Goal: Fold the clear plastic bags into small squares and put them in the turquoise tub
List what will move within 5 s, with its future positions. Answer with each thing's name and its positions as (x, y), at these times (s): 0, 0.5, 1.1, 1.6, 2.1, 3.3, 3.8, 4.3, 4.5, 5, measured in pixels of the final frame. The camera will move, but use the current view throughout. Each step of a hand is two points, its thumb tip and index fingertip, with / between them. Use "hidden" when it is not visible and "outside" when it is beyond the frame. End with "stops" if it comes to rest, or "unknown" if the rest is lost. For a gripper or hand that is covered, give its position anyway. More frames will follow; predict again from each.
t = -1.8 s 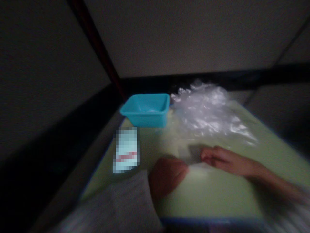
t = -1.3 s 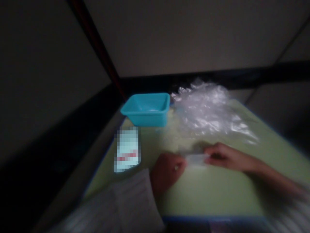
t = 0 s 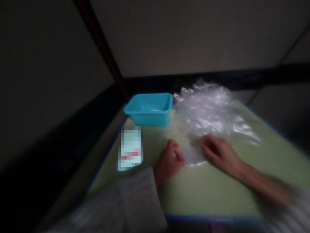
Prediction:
left hand: (184, 163)/(179, 151) (184, 163)/(180, 151) (198, 180)/(199, 153) (200, 184)/(194, 154) (200, 186)/(194, 155) (187, 174)/(190, 152) (186, 159)/(185, 153) (187, 156)/(185, 155) (186, 156)/(182, 139) (187, 159)/(191, 156)
right hand: (202, 147)/(201, 147) (192, 182)/(186, 151) (193, 184)/(186, 149) (195, 186)/(189, 149) (196, 185)/(190, 150) (199, 164)/(191, 160) (201, 148)/(199, 141) (197, 155)/(196, 152) (197, 150)/(194, 150) (195, 156)/(191, 150)

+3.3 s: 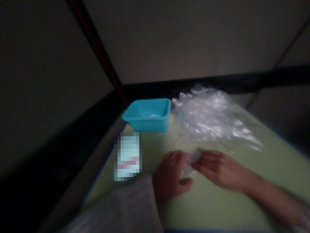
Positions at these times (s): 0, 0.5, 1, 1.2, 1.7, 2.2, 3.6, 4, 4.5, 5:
small folded clear plastic bag: (193, 163) (193, 157) (194, 161) (194, 157) (194, 163) (194, 160) (195, 157) (195, 157) (195, 154) (197, 156)
left hand: (188, 182)/(190, 158) (186, 166)/(185, 160) (187, 162)/(185, 162) (186, 163)/(181, 145) (187, 166)/(191, 162) (189, 166)/(190, 153) (187, 167)/(187, 151) (187, 168)/(186, 148) (182, 154)/(179, 142) (155, 130)/(153, 127)
right hand: (200, 171)/(191, 167) (201, 154)/(199, 147) (197, 162)/(197, 158) (197, 156)/(195, 156) (196, 163)/(191, 157) (195, 162)/(189, 148) (196, 164)/(190, 149) (197, 165)/(190, 148) (197, 162)/(191, 146) (199, 162)/(193, 147)

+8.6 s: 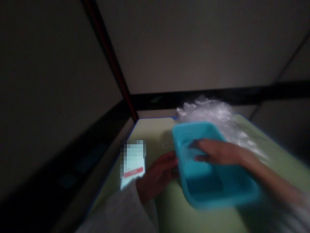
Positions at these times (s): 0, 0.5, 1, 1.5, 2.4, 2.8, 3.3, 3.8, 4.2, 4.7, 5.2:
small folded clear plastic bag: (192, 152) (191, 154) (199, 155) (192, 156) (192, 158) (192, 157) (192, 156) (193, 157) (193, 163) stops
turquoise plastic tub: (211, 164) (210, 165) (212, 167) (213, 168) (212, 168) (213, 169) (213, 169) (213, 169) (212, 169) (214, 170) (214, 171)
right hand: (198, 158)/(189, 151) (197, 152)/(191, 149) (194, 145)/(197, 152) (207, 181)/(193, 180) (210, 181)/(204, 182) (205, 185)/(194, 182) (204, 179)/(194, 176) (196, 149)/(193, 153) (190, 154)/(188, 152) (192, 156)/(190, 156) (196, 157)/(196, 153)

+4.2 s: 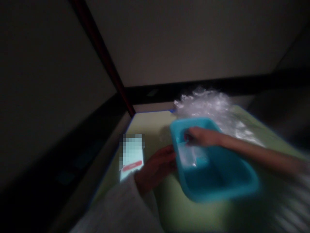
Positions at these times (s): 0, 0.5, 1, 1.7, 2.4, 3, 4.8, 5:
small folded clear plastic bag: (192, 155) (192, 155) (193, 155) (194, 153) (192, 153) (190, 152) (156, 119) (156, 119)
turquoise plastic tub: (210, 159) (212, 160) (212, 160) (212, 161) (211, 161) (211, 161) hidden (155, 117)
right hand: (188, 146)/(186, 144) (190, 148)/(188, 147) (194, 148)/(194, 145) (194, 145)/(186, 144) (208, 172)/(199, 175) (200, 167)/(193, 173) (212, 122)/(213, 111) (208, 131)/(204, 120)

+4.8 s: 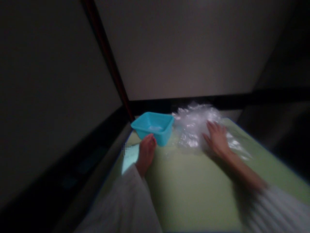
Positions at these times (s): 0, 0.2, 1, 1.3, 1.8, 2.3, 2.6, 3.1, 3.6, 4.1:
loose clear plastic bag: (203, 133) (203, 136) (197, 146) (199, 146) (196, 183) (198, 184) (199, 186) (203, 186) (198, 188) (198, 189)
right hand: (204, 133)/(205, 123) (200, 140)/(197, 130) (203, 152)/(193, 144) (209, 138)/(208, 129) (207, 139)/(206, 132) (205, 152)/(204, 156) (200, 159)/(201, 159) (212, 154)/(203, 141) (196, 174)/(186, 172) (192, 166)/(182, 158)

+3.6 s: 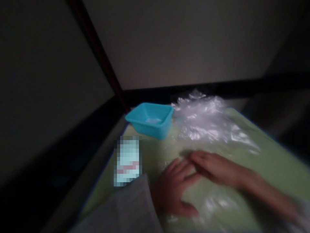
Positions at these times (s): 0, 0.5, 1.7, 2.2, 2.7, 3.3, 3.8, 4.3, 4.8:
loose clear plastic bag: (200, 184) (200, 184) (199, 176) (198, 176) (195, 177) (194, 177) (193, 177) (193, 178) (195, 180)
left hand: (201, 219)/(203, 176) (191, 182)/(193, 160) (182, 179)/(186, 154) (195, 182)/(196, 157) (195, 185)/(190, 156) (185, 179)/(181, 152) (179, 169)/(178, 150) (183, 172)/(183, 149) (206, 205)/(199, 167)
right hand: (198, 169)/(187, 168) (193, 160)/(183, 153) (201, 152)/(196, 138) (198, 163)/(193, 144) (196, 169)/(191, 149) (198, 169)/(193, 147) (211, 217)/(194, 163) (219, 226)/(197, 164) (221, 226)/(197, 164)

